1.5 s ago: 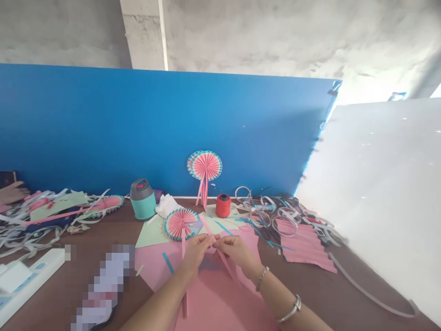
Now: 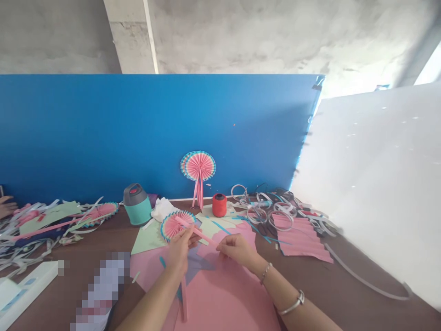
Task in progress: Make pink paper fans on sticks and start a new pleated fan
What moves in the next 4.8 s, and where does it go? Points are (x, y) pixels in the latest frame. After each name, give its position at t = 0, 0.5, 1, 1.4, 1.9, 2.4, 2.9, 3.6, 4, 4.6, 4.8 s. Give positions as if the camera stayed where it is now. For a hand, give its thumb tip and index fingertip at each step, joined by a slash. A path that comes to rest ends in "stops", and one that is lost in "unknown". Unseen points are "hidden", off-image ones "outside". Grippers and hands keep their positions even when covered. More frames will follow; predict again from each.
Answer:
pink paper stick: (201, 235) (184, 224) (212, 246) (213, 239) (195, 229) (223, 258) (221, 239) (234, 243) stops
pink paper stick: (183, 279) (183, 279) (183, 279) (183, 279) (183, 279) (183, 279) (183, 279) (183, 279) (183, 279) (187, 278) (196, 276)
left hand: (196, 225)/(198, 228) (174, 218)/(176, 219) (196, 225)/(198, 227) (176, 218)/(180, 217) (172, 219)/(174, 220) (208, 230)/(208, 238) (184, 220)/(187, 224) (184, 232)/(189, 224) (185, 240)/(189, 234) (182, 241)/(183, 227) (193, 237)/(194, 224)
right hand: (216, 247)/(219, 256) (232, 226)/(229, 232) (216, 251)/(218, 263) (220, 246)/(220, 257) (222, 242)/(225, 248) (215, 248)/(219, 256) (223, 240)/(228, 249) (233, 239)/(228, 241) (232, 238)/(226, 236) (230, 238)/(224, 240) (230, 238)/(224, 240)

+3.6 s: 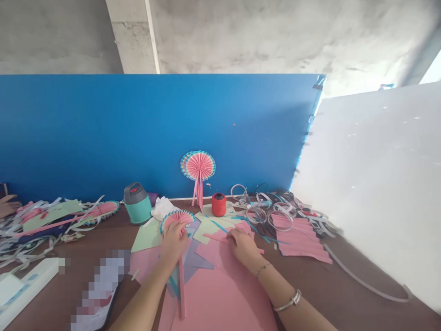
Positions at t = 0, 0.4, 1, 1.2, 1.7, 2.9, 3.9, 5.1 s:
pink paper stick: (182, 277) (182, 277) (186, 277) (194, 275) (203, 276) stops
pink pleated fan with blue edge: (177, 224) (177, 224) (177, 224) (177, 225) (176, 224) (176, 221) (189, 228) (189, 228)
white tape roll: (256, 214) (256, 214) (256, 214) (256, 214) (256, 214) (260, 216) (231, 222) (218, 228)
left hand: (184, 232)/(189, 224) (185, 239)/(189, 233) (182, 240)/(183, 226) (192, 237)/(193, 224) (188, 235)/(191, 233) (172, 236)/(180, 224) (211, 241)/(210, 240) (207, 234)/(206, 226)
right hand: (233, 239)/(227, 240) (231, 238)/(225, 235) (229, 237)/(223, 239) (229, 238)/(223, 240) (242, 230)/(236, 224) (254, 217)/(253, 213) (242, 217)/(241, 218) (231, 234)/(227, 228)

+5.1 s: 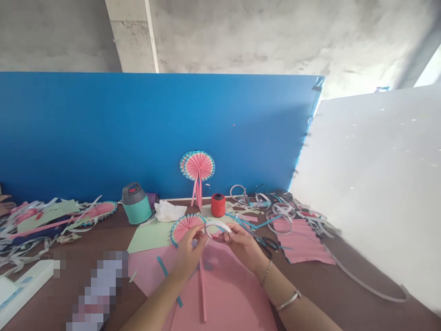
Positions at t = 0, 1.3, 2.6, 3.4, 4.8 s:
white tape roll: (218, 229) (218, 233) (222, 229) (222, 228) (244, 224)
short piece of white tape: hidden hidden (209, 236) (208, 235) (203, 227)
left hand: (206, 235)/(205, 227) (208, 243)/(215, 239) (201, 233)/(196, 230) (198, 235)/(192, 232) (194, 227)/(188, 225)
right hand: (231, 235)/(226, 229) (213, 245)/(209, 247) (222, 238)/(218, 242) (221, 236)/(218, 243) (242, 227)/(234, 224)

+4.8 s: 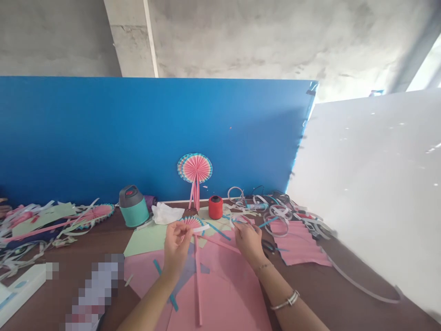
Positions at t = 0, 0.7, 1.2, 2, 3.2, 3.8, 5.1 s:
pink pleated fan with blue edge: (187, 228) (188, 228) (188, 228) (202, 226) (211, 230) (215, 242) (216, 236)
short piece of white tape: (200, 229) (218, 235) (229, 238) (229, 212) (236, 207) (226, 216) (223, 221)
left hand: (192, 229)/(185, 228) (184, 231)/(179, 218) (178, 240)/(180, 233) (194, 235)/(194, 239) (200, 240)/(201, 241) (212, 246)/(215, 250) (203, 244)/(211, 233)
right hand: (240, 229)/(231, 226) (229, 231)/(227, 235) (224, 236)/(221, 232) (223, 234)/(230, 217) (232, 230)/(235, 210) (224, 232)/(226, 218) (226, 230)/(225, 222)

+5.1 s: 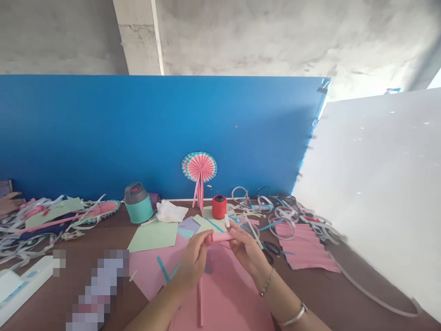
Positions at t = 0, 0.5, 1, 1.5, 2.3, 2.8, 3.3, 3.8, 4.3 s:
pink pleated fan with blue edge: (220, 236) (206, 241) (199, 240) (205, 243) stops
short piece of white tape: (227, 221) (222, 222) (218, 224) (209, 240) (210, 239) (210, 241) stops
left hand: (206, 243)/(214, 232) (212, 240)/(214, 239) (195, 227)/(204, 234) (205, 234)/(210, 240) (211, 239)/(211, 245) (211, 240)/(212, 245) (210, 238)/(214, 246) (209, 236)/(212, 246) (208, 235)/(211, 248)
right hand: (230, 230)/(229, 222) (214, 244)/(211, 237) (219, 239)/(219, 229) (215, 245)/(218, 252) (215, 246)/(218, 251) (215, 247)/(219, 253) (214, 247)/(217, 252) (213, 247)/(216, 253) (211, 246)/(215, 255)

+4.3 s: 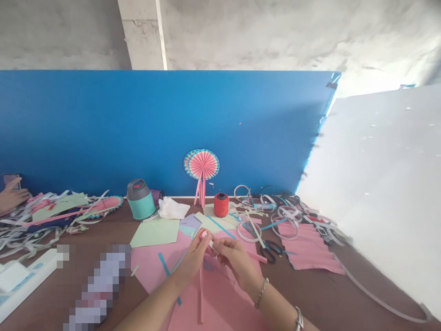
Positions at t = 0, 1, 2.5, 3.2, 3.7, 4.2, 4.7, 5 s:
left hand: (210, 233)/(212, 246) (208, 234)/(215, 242) (210, 235)/(216, 244) (209, 235)/(216, 247) (205, 230)/(211, 243) (199, 227)/(209, 233) (211, 234)/(215, 235) (210, 235)/(211, 242)
right hand: (212, 244)/(216, 253) (213, 253)/(215, 239) (212, 256)/(213, 245) (211, 255)/(214, 248) (208, 248)/(211, 245) (217, 238)/(210, 238) (213, 246)/(215, 247) (215, 246)/(216, 248)

